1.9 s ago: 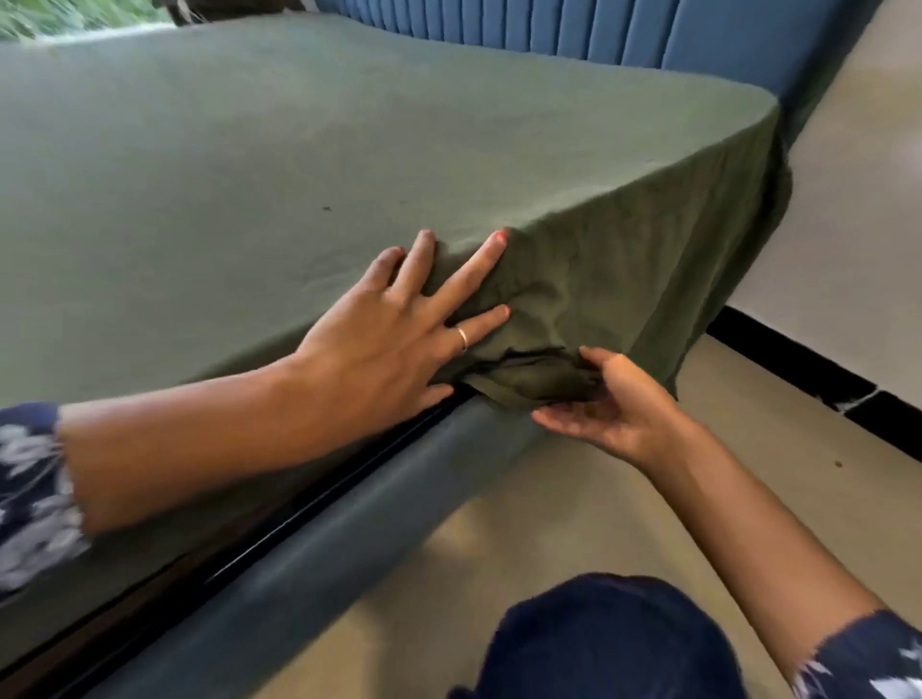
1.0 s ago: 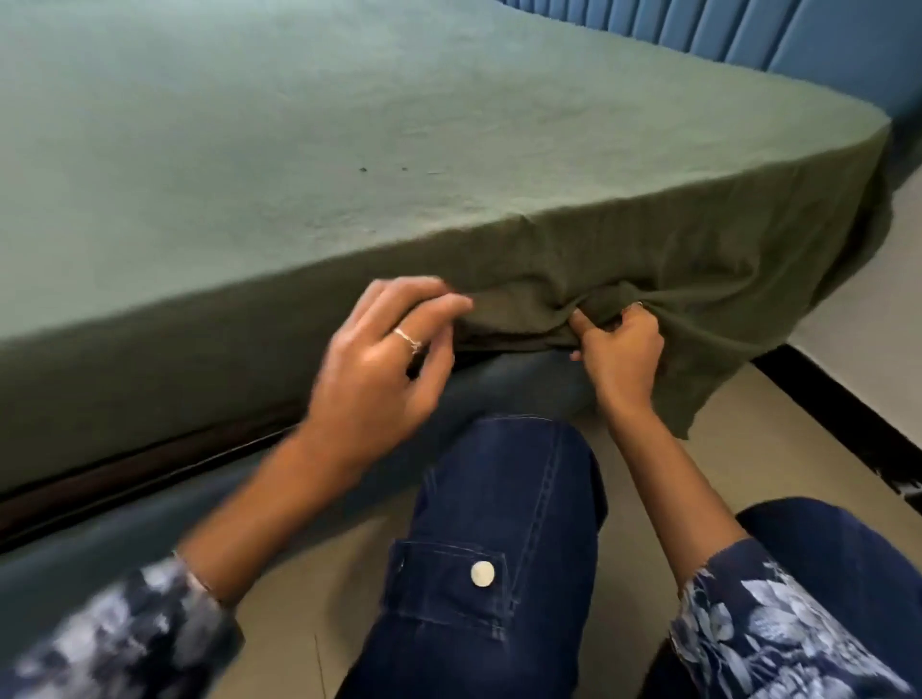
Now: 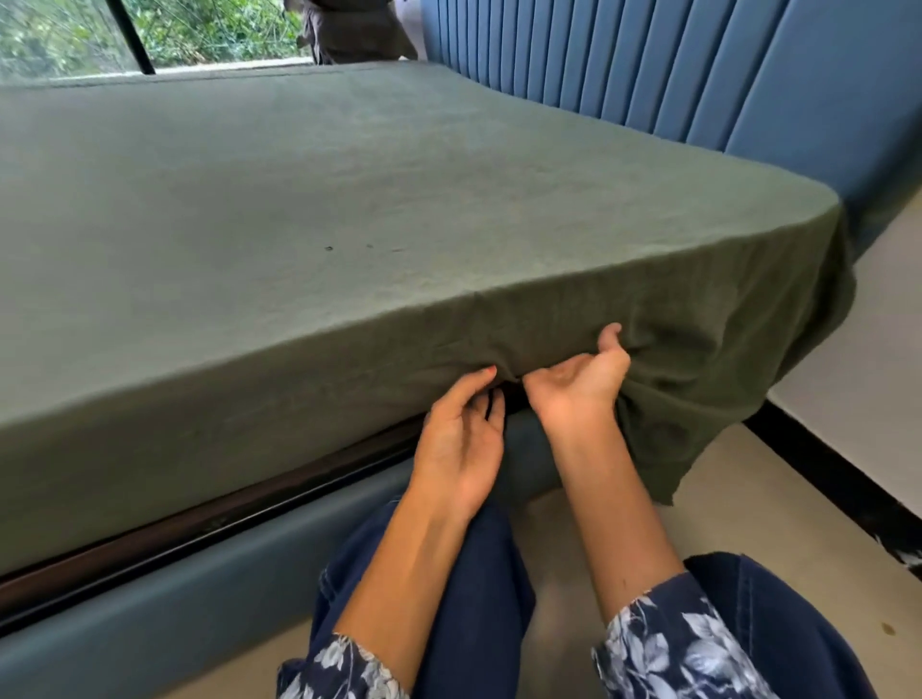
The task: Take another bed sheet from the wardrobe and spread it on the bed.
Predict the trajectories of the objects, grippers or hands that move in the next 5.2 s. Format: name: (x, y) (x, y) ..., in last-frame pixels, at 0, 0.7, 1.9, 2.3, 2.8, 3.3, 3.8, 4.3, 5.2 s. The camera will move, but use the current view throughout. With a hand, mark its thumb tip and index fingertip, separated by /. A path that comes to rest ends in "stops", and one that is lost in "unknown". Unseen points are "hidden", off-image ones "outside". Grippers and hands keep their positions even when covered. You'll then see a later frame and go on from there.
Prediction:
olive green bed sheet: (360, 231) (366, 231) (418, 214) (421, 217) (456, 211) (475, 199) (408, 197) (502, 189) (595, 186)
left hand: (500, 374)/(481, 352) (533, 372)/(548, 390) (614, 330)/(598, 313) (732, 349)/(734, 387) (714, 363)/(701, 346) (736, 351)/(727, 343) (730, 434)/(740, 409) (679, 338)/(736, 222) (674, 312)/(755, 256)
right hand: (604, 314)/(557, 295) (612, 390)/(605, 406) (713, 293)/(682, 341) (715, 333)/(693, 347) (740, 296)/(730, 296) (824, 234)/(734, 236) (816, 296)/(837, 314) (692, 361)/(765, 325) (721, 358)/(740, 324)

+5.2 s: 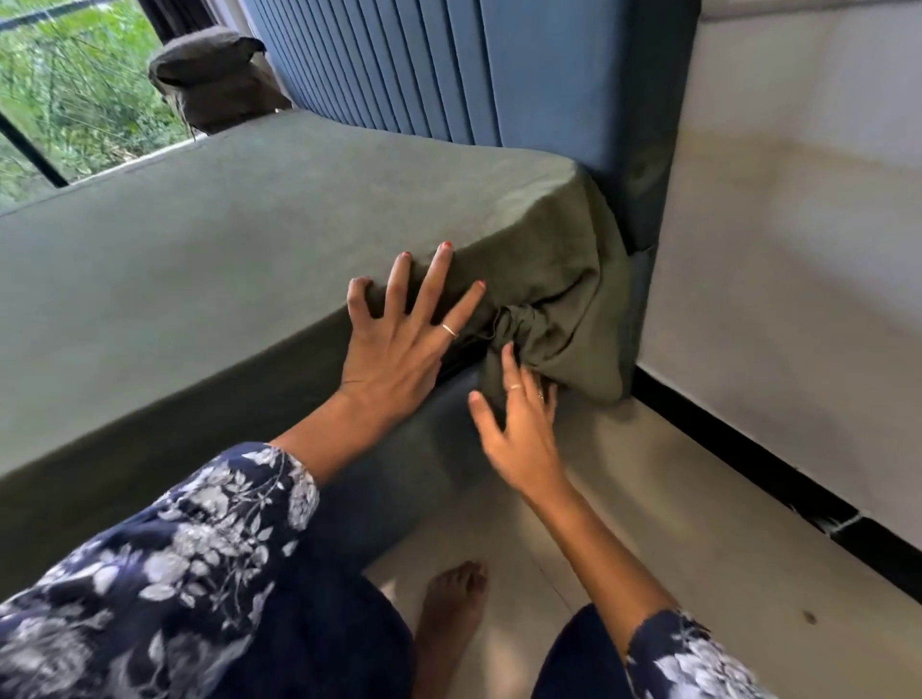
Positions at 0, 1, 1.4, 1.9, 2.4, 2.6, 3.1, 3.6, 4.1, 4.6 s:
olive green bed sheet: (245, 259) (268, 251) (280, 251) (268, 244) (280, 238) (257, 256) (274, 248) (172, 258) (133, 267) (100, 241)
left hand: (423, 352)/(470, 276) (426, 343)/(478, 249) (534, 352)/(526, 338) (487, 320)/(479, 288) (500, 325)/(494, 306) (512, 326)/(510, 309) (574, 286)/(594, 283) (400, 256)/(395, 226) (405, 255)/(394, 223) (408, 296)/(394, 267)
right hand: (473, 394)/(511, 342) (571, 303)/(571, 298) (563, 301)/(651, 252) (531, 297)/(534, 292) (534, 281)/(544, 281) (570, 296)/(565, 285) (550, 293)/(561, 285) (583, 174)/(567, 203) (400, 158)/(417, 154) (261, 255)/(257, 247)

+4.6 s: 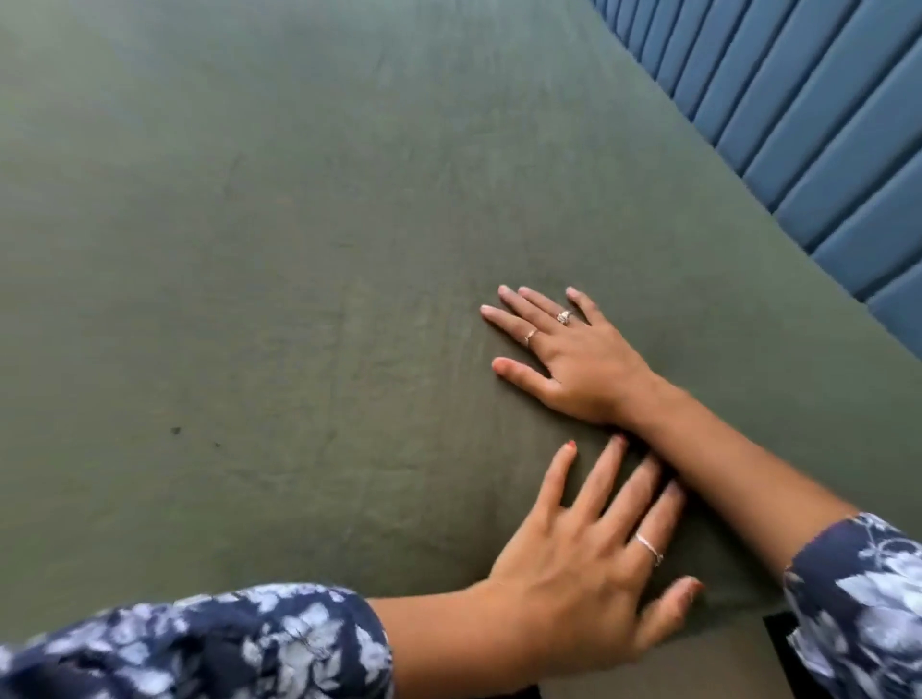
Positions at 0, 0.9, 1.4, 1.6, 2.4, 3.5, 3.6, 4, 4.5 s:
olive green bed sheet: (331, 259) outside outside outside outside outside outside outside outside
left hand: (667, 579)/(651, 481) outside outside outside outside outside outside outside outside
right hand: (500, 364)/(486, 306) outside/(55, 364) outside/(0, 473) outside outside outside outside outside outside

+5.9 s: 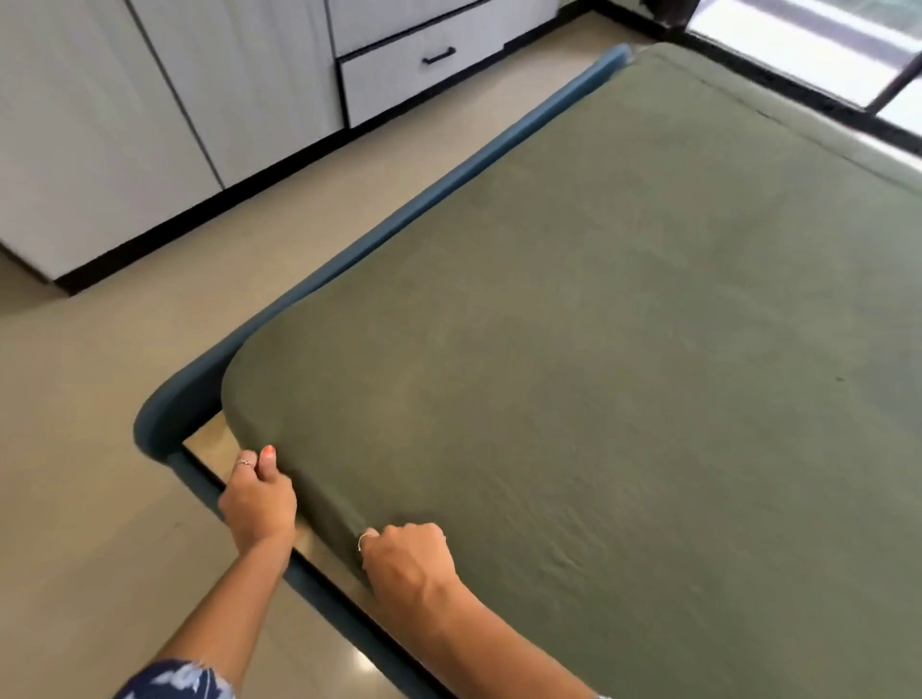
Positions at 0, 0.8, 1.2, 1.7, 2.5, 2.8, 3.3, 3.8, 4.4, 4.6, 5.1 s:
olive green bed sheet: (663, 375) (568, 383) (527, 337) (564, 287) (679, 276) (706, 295) (625, 294) (546, 248) (566, 243) (562, 230) (510, 218)
left hand: (260, 448)/(269, 465) (216, 401)/(222, 424) (222, 349)/(217, 373) (259, 348)/(234, 345) (469, 359)/(524, 358) (449, 394)/(480, 397) (403, 390)/(437, 398) (280, 346)/(319, 362) (243, 346)/(248, 340) (243, 366)/(259, 378) (221, 363)/(238, 375)
right hand: (387, 554)/(378, 544) (288, 481)/(298, 485) (239, 392)/(279, 388) (246, 365)/(267, 370) (511, 408)/(532, 447) (494, 425)/(516, 461) (424, 406)/(454, 424) (277, 362)/(316, 379) (252, 432)/(245, 439) (248, 432)/(256, 458) (231, 437)/(209, 423)

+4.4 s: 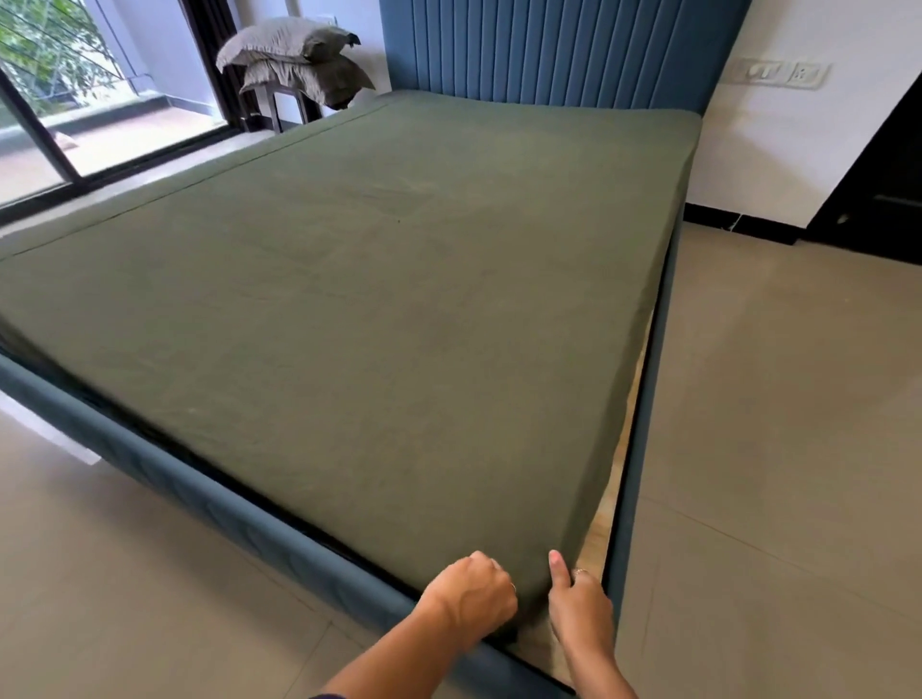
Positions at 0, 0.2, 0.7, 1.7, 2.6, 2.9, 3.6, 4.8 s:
olive green bed sheet: (396, 267) (393, 262) (390, 286) (386, 271) (304, 265) (300, 261) (248, 253) (138, 246)
left hand: (469, 622)/(460, 618) (504, 585)/(501, 582) (510, 610)/(508, 602) (421, 552)/(410, 549) (277, 452)/(279, 441) (212, 448)/(194, 445) (148, 355)/(123, 345) (45, 298)/(24, 288)
right hand: (560, 551)/(558, 582) (563, 552)/(571, 560) (571, 572)/(566, 609) (521, 506)/(528, 479) (277, 466)/(305, 430) (217, 466)/(251, 439) (174, 381)/(191, 364) (44, 324)/(62, 309)

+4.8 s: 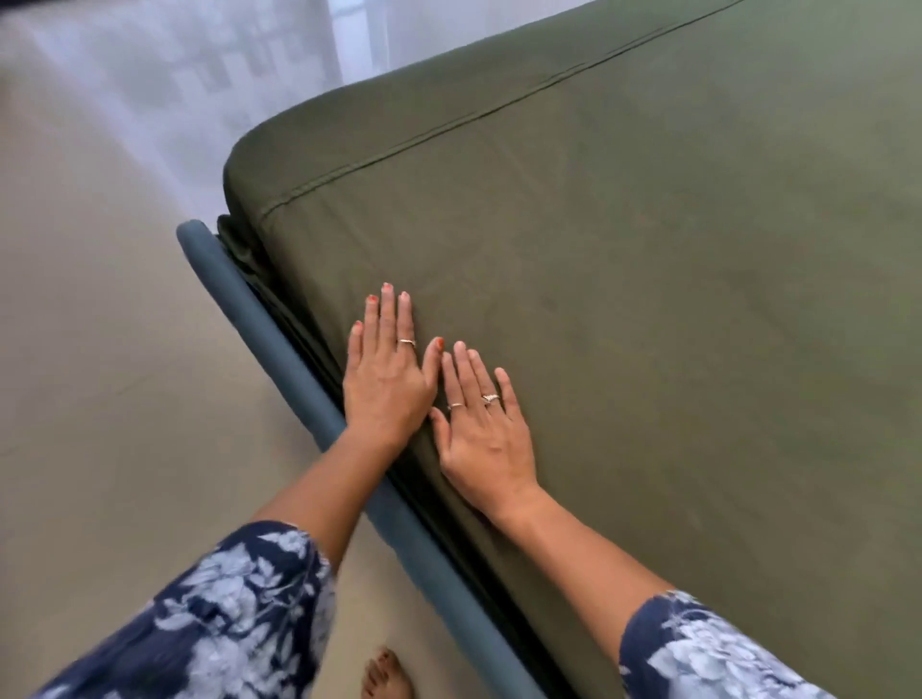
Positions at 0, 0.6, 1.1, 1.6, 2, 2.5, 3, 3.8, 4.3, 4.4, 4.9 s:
olive green bed sheet: (648, 317) (643, 208) (633, 157) (636, 106) (607, 77) (526, 17) outside (695, 22) (747, 35) (756, 38) outside
left hand: (435, 342)/(396, 295) (387, 295)/(380, 281) (261, 163)/(224, 172) (252, 142)/(227, 167) (258, 147)/(229, 145) (236, 133)/(220, 138) (213, 66)/(216, 86) (451, 59)/(434, 55) (583, 5)/(562, 25) (583, 17)/(568, 29) outside/(604, 11)
right hand: (437, 412)/(452, 366) (405, 352)/(433, 340) (313, 260)/(317, 259) (283, 199)/(313, 223) (253, 156)/(298, 183) (310, 97)/(320, 114) (299, 80)/(313, 100) (348, 68)/(370, 64) (514, 8)/(520, 33) (520, 24)/(521, 39) outside/(589, 1)

